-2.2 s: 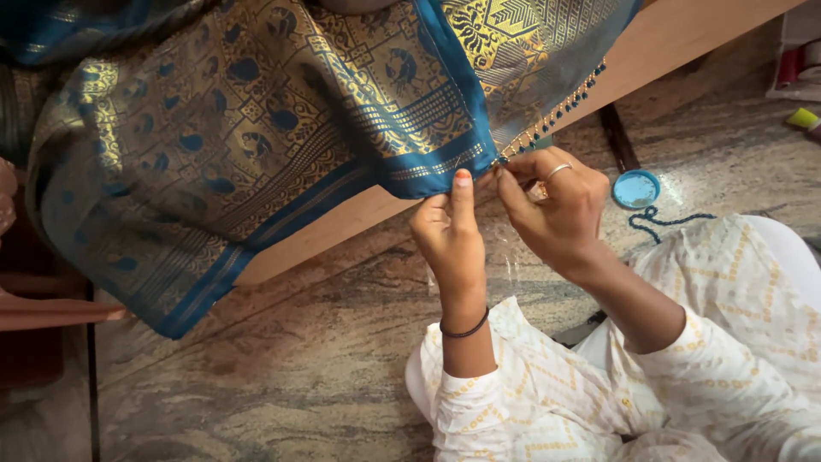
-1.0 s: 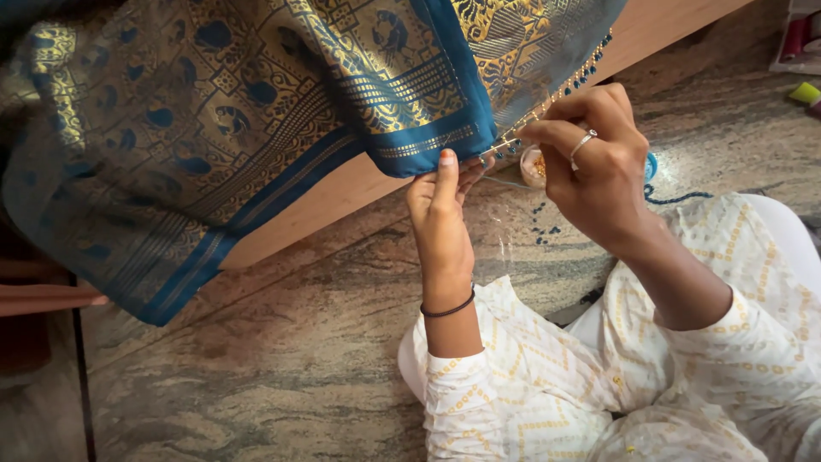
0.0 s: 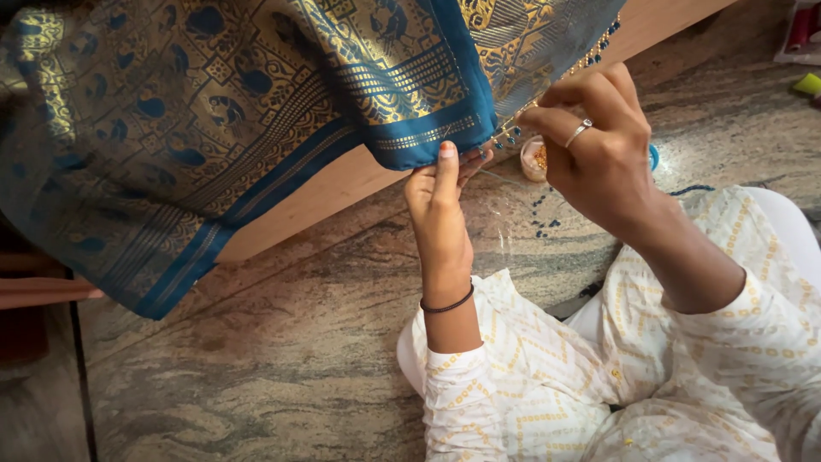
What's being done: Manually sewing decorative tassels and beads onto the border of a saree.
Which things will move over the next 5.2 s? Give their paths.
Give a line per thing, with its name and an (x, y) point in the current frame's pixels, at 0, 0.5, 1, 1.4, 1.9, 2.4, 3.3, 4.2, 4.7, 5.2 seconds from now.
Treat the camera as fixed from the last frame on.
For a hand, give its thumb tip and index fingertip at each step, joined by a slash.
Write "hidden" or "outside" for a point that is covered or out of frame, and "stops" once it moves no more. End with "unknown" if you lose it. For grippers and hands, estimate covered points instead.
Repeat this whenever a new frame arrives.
thin metal hook needle: (503, 133) (488, 149) (512, 135) (505, 136) (486, 149) (483, 116) (512, 152) (506, 99) (498, 130) (516, 100)
left hand: (447, 145)/(473, 142) (448, 146)/(476, 142) (449, 146)/(474, 142) (451, 146)/(472, 143) (451, 146)/(470, 140) (463, 146)/(479, 141) (456, 148)/(479, 145) (484, 154)/(486, 143) (492, 152)/(495, 143) (472, 151)/(482, 146)
right hand: (547, 121)/(528, 120) (528, 139)/(510, 131) (547, 124)/(528, 125) (553, 120)/(529, 116) (531, 127)/(513, 125) (499, 143)/(508, 136) (549, 133)/(538, 133) (499, 150)/(498, 136) (506, 159)/(511, 152) (504, 159)/(504, 136)

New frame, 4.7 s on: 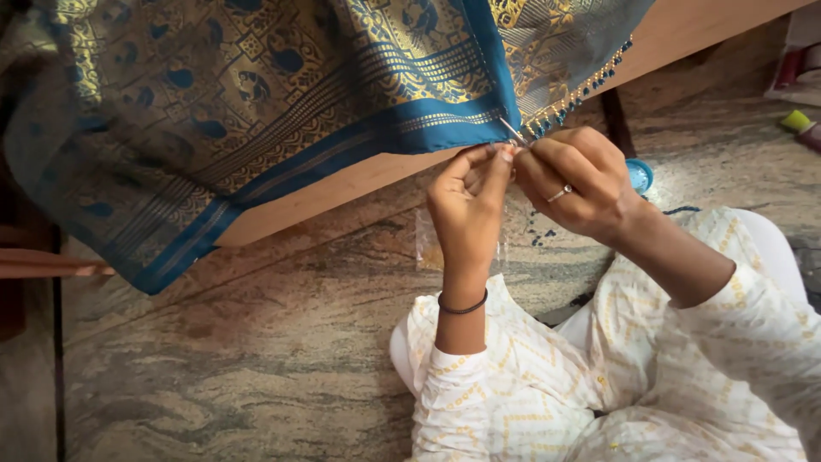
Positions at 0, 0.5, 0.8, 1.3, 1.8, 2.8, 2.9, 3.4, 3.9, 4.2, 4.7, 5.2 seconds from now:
thin metal hook needle: (512, 131) (530, 104) (520, 111) (522, 110) (525, 110) (515, 142) (518, 140) (512, 141) (503, 140) (494, 140) (480, 121) (485, 116)
left hand: (503, 153)/(506, 145) (484, 151)/(493, 147) (483, 157)/(491, 155) (488, 156)/(492, 153) (489, 153)/(481, 142) (472, 140)/(488, 139) (473, 141)/(488, 139) (470, 139)/(487, 136) (474, 138)/(489, 141) (472, 138)/(489, 143) (475, 139)/(487, 135) (484, 138)/(499, 132)
right hand: (517, 159)/(523, 152) (514, 160)/(517, 137) (501, 167)/(499, 150) (506, 154)/(503, 148) (514, 151)/(509, 148) (556, 146)/(539, 136) (558, 144)/(540, 136) (557, 143)/(538, 135) (536, 134)/(527, 131) (527, 137)/(518, 133) (521, 127)/(509, 121) (517, 115)/(524, 111)

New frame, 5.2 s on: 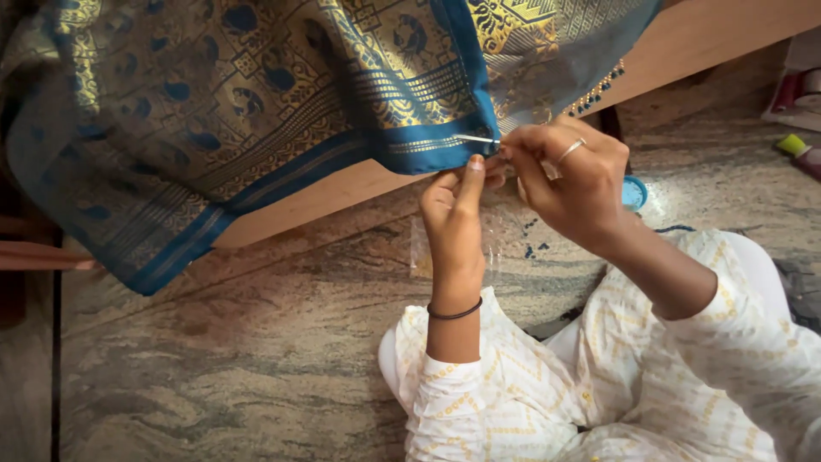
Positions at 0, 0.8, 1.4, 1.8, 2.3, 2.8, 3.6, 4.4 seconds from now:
blue and gold saree with beaded border: (308, 89) (311, 82) (306, 77) (307, 79) (310, 80) (306, 96) (311, 117) (308, 115)
thin metal hook needle: (478, 139) (498, 175) (529, 150) (511, 145) (517, 139) (513, 141) (513, 144) (503, 145)
right hand: (510, 139)/(517, 137) (526, 167)/(527, 163) (561, 152)/(562, 145) (555, 137)/(543, 136) (557, 127)/(544, 127) (565, 133)/(547, 135) (571, 136)/(544, 136) (551, 117)/(532, 124)

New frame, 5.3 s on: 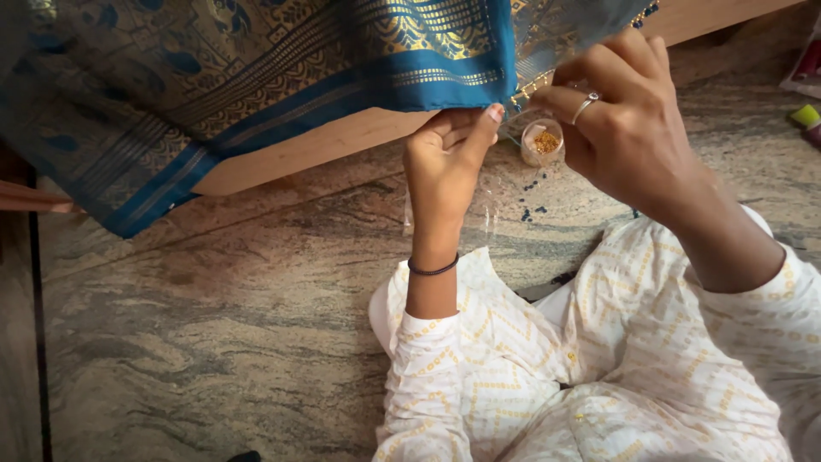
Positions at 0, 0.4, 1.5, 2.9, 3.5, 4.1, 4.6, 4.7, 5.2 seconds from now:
blue and gold saree with beaded border: (293, 28) (292, 30) (308, 16) (308, 12) (305, 17) (304, 16) (305, 4) (307, 2) outside
thin metal hook needle: (521, 113) (529, 116) (530, 64) (538, 77) (544, 82) (539, 76) (543, 76) (556, 79) (518, 155)
left hand: (492, 112)/(494, 110) (492, 126)/(498, 126) (503, 125)/(499, 121) (490, 127)/(490, 117) (485, 136)/(468, 117) (495, 119)/(486, 117) (487, 127)/(487, 131) (485, 126)/(483, 130) (493, 119)/(491, 129)
right hand: (555, 116)/(537, 102) (567, 105)/(553, 105) (526, 115)/(528, 120) (511, 138)/(516, 131) (522, 132)/(522, 126) (512, 132)/(516, 121) (513, 137)/(515, 127) (523, 141)/(520, 125) (523, 194)/(529, 165)

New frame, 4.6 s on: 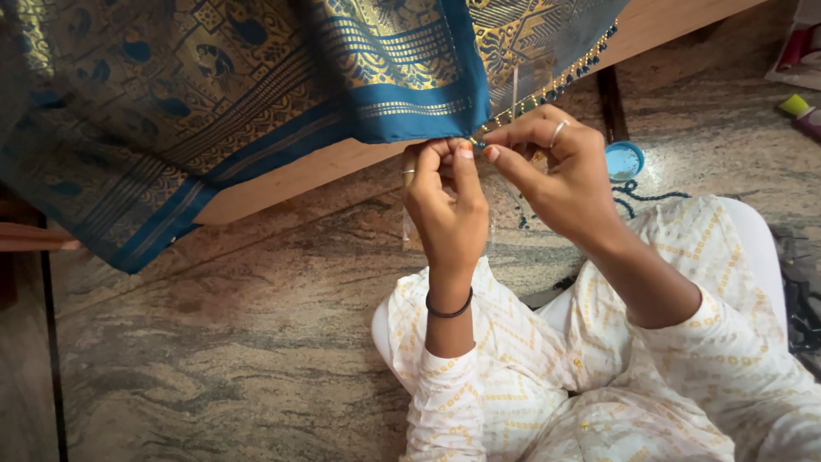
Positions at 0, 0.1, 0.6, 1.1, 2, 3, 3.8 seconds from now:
thin metal hook needle: (516, 92) (528, 95) (499, 171) (491, 164) (494, 162) (493, 161) (501, 151)
right hand: (493, 153)/(494, 143) (502, 156)/(498, 141) (507, 208)/(510, 179) (507, 206)/(514, 200) (516, 201)/(525, 202) (517, 200)/(526, 202) (525, 192)/(533, 193)

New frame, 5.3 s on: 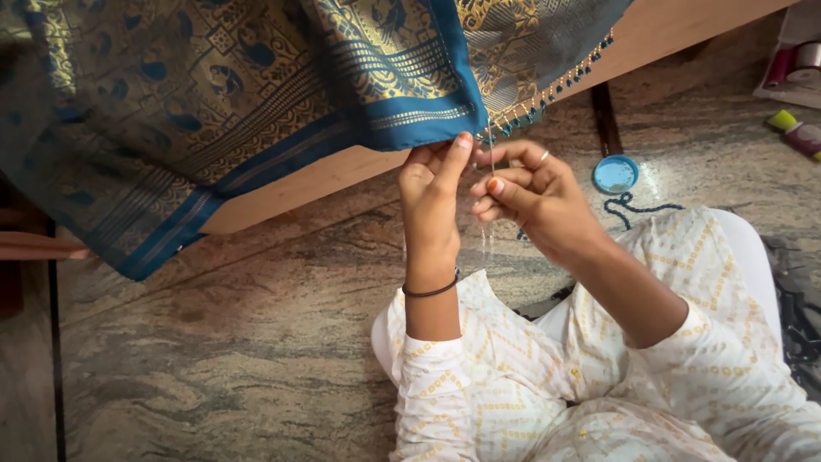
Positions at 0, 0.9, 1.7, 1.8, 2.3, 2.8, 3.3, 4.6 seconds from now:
blue and gold saree with beaded border: (287, 65) (289, 64) (285, 63) (285, 63) (290, 60) (292, 54) (288, 45) (308, 44)
thin metal hook needle: (491, 151) (484, 173) (519, 108) (533, 97) (518, 94) (516, 93) (515, 85) (531, 108)
left hand: (461, 140)/(460, 135) (475, 148)/(485, 141) (475, 144)/(472, 138) (476, 146)/(474, 139) (474, 148)/(477, 146) (476, 154)/(479, 151) (468, 144)/(468, 139) (465, 144)/(466, 146)
right hand: (496, 181)/(494, 157) (483, 192)/(479, 185) (514, 152)/(509, 137) (510, 146)/(499, 137) (495, 145)/(493, 146) (490, 146)/(482, 139) (482, 137)/(488, 134) (518, 149)/(514, 141)

